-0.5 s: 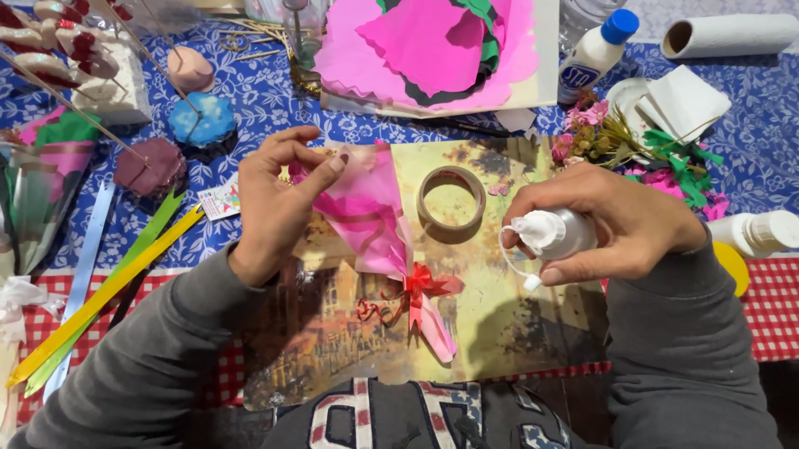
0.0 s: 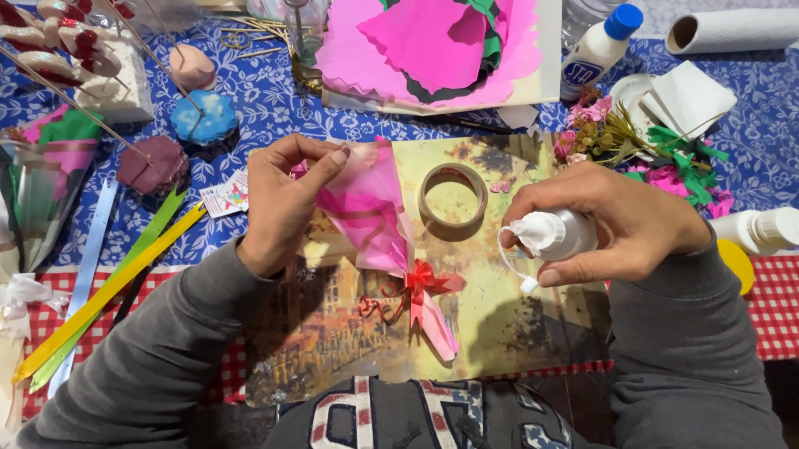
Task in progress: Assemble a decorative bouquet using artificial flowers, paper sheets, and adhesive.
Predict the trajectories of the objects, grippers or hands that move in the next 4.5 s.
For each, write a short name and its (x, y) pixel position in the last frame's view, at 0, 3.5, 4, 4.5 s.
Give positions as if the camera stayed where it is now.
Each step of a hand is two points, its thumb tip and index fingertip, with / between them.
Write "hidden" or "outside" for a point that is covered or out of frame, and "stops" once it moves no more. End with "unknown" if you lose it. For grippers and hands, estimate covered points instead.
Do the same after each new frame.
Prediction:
clear glue bottle with white nozzle: (559, 234) hidden hidden (761, 240)
small pink heart sequin: (504, 186) hidden hidden (524, 173)
left hand: (341, 158)/(340, 160) (505, 179)/(504, 182) (502, 177)/(499, 179) (509, 173)/(506, 156)

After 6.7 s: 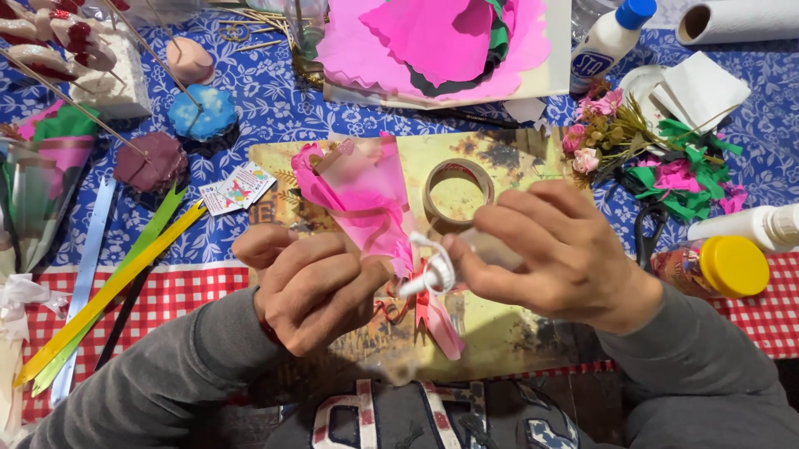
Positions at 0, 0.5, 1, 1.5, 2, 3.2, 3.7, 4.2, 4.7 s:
clear glue bottle with white nozzle: (468, 259) (482, 270) (478, 274) (484, 288) (517, 334) (694, 271) stops
small pink heart sequin: (391, 282) (404, 273) (405, 274) (405, 279) hidden (361, 164) stops
left hand: (367, 277)/(382, 263) (366, 286)/(394, 277) (363, 281)/(399, 282) (365, 282)/(398, 282) (367, 279)/(386, 270) (353, 173)/(348, 168) (354, 168)/(348, 166) (354, 169)/(329, 158) (352, 167)/(324, 142)
right hand: (470, 255)/(457, 252) (469, 318)/(462, 247) (483, 327)/(456, 265) (486, 334)/(452, 274) (545, 382)/(494, 340) outside/(674, 324) outside/(665, 323) (797, 321)/(662, 327) (783, 306)/(666, 318)

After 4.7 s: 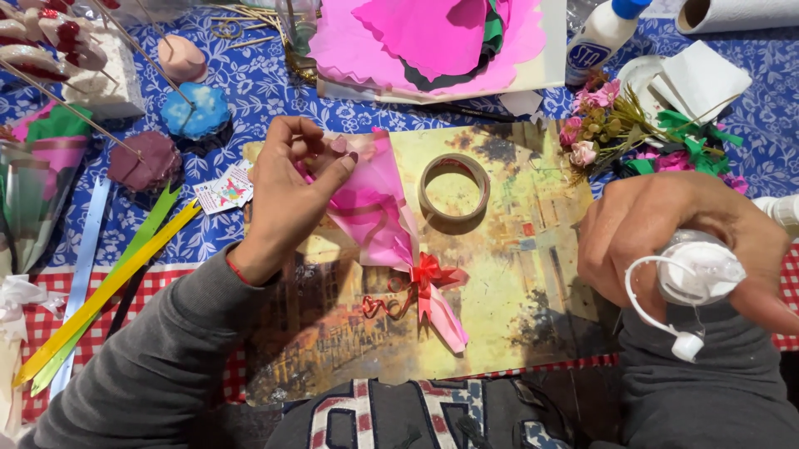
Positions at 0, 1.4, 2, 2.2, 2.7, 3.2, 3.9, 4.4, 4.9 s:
clear glue bottle with white nozzle: (695, 268) (729, 255) (585, 231) (516, 247) (489, 266) (504, 293) (514, 288) (514, 289) (527, 299)
small pink heart sequin: hidden hidden hidden hidden (414, 270) (410, 276) (416, 286) (413, 284) (412, 281)
left hand: (348, 161)/(318, 135) (487, 165)/(484, 169) (444, 236)/(465, 215) (401, 270)/(418, 238) (379, 303)/(381, 300) (377, 319)/(371, 323) (378, 331)/(372, 332) (375, 333)/(372, 328) (378, 329)/(374, 321)
right hand: (788, 302)/(666, 314) outside/(683, 303) (619, 291)/(536, 253) (510, 303)/(487, 260) (473, 299)/(467, 273) (500, 317)/(494, 311) (483, 289)/(468, 308) (482, 296)/(482, 304) (508, 314)/(505, 316)

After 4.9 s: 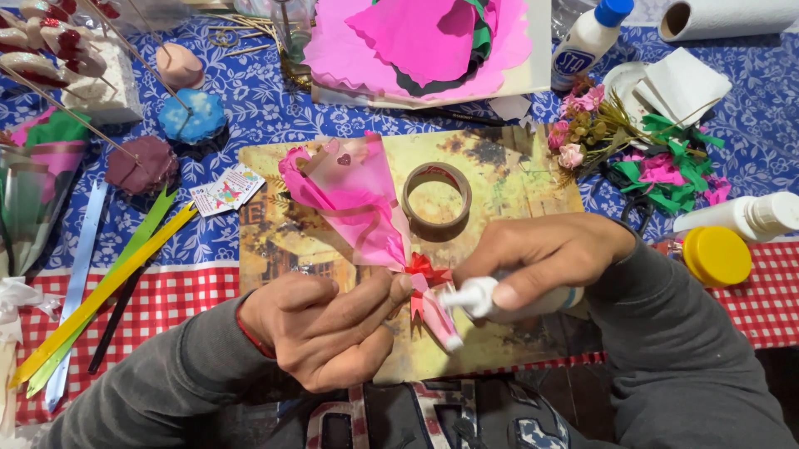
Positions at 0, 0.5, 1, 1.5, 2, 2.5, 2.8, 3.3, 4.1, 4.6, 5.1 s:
clear glue bottle with white nozzle: (518, 298) (504, 280) (509, 283) (506, 280) (511, 248) (440, 151) (410, 161) (401, 158) stops
small pink heart sequin: (406, 282) (406, 274) (413, 274) (409, 272) (355, 183) (367, 180) (364, 178) (359, 175) hidden hidden hidden
left hand: (374, 329)/(369, 320) (376, 318)/(375, 310) (376, 316)/(375, 311) (374, 315)/(375, 305) (344, 183)/(308, 182) (359, 183)/(329, 181) (356, 180)/(323, 183) (352, 173)/(320, 179) (337, 163)/(320, 117) (356, 179)/(337, 124) (355, 177)/(333, 123)
right hand: (499, 312)/(498, 316) (469, 286)/(456, 299) (476, 294)/(473, 301) (472, 283)/(458, 293) (474, 238)/(464, 257) (397, 178)/(411, 152) (378, 174)/(379, 157) (366, 178)/(375, 163) (369, 171)/(375, 154) stops

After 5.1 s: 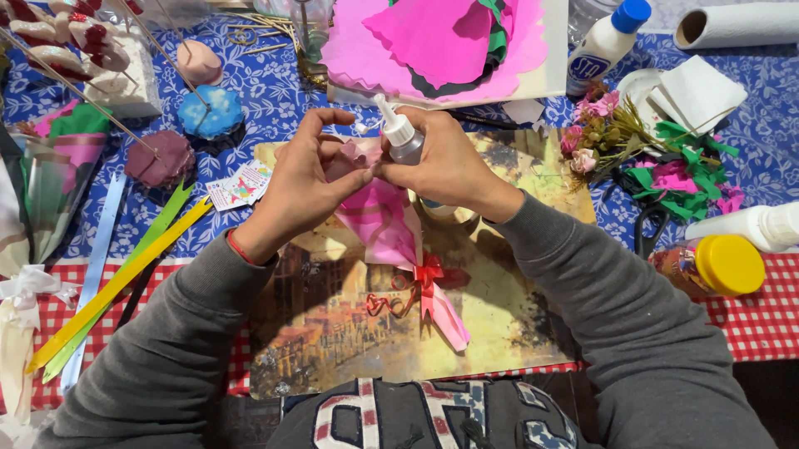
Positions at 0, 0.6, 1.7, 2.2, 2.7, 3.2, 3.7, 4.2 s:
clear glue bottle with white nozzle: (412, 153) (573, 106) (613, 75) (592, 63) (599, 86) stops
pink wrapped bouquet with red bow: (385, 226) (391, 217) (391, 217) (391, 217) (394, 216) (400, 218) (400, 230) (427, 254)
small pink heart sequin: (360, 158) (360, 158) (360, 158) (360, 158) (378, 153) hidden hidden hidden
left hand: (369, 174)/(349, 120) (268, 96)/(277, 114) (338, 252)/(341, 240) (336, 249)/(338, 232) (318, 173)/(344, 175) (296, 154)/(372, 166) (348, 311)/(387, 215) (395, 313)/(413, 207)
right hand: (380, 172)/(387, 154) (505, 99)/(529, 84) (590, 68)/(630, 39) (565, 64)/(604, 46) (435, 286)/(460, 252) (427, 282)/(427, 239) (417, 312)/(422, 254) (399, 341)/(392, 284)

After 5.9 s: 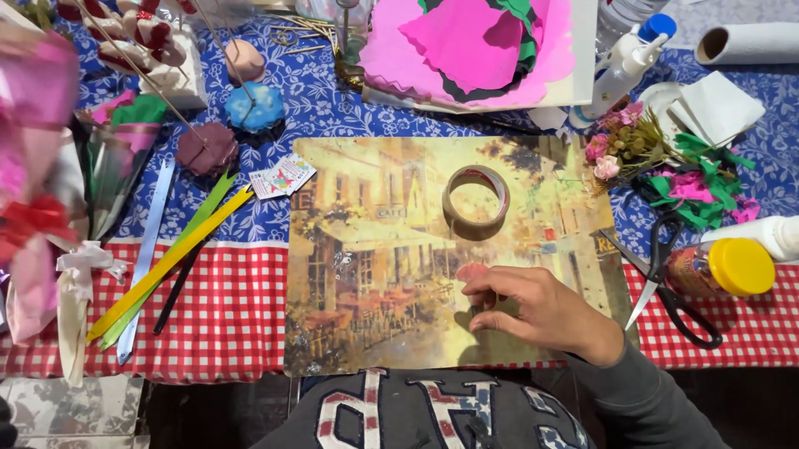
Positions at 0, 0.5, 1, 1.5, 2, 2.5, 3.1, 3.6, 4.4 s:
pink wrapped bouquet with red bow: hidden (100, 219) (92, 203) (106, 205) stops
bunch of yellow, green and blue ribbon strips: (167, 259) (167, 259) (167, 259) (167, 259) (193, 240) (215, 248) (248, 231) (198, 228) (191, 225)
right hand: (475, 326)/(468, 292) (476, 328)/(470, 294) (478, 329)/(471, 293) (479, 330)/(472, 296) (478, 329)/(471, 297) (480, 328)/(473, 296) (480, 325)/(475, 294) (486, 327)/(480, 297) outside

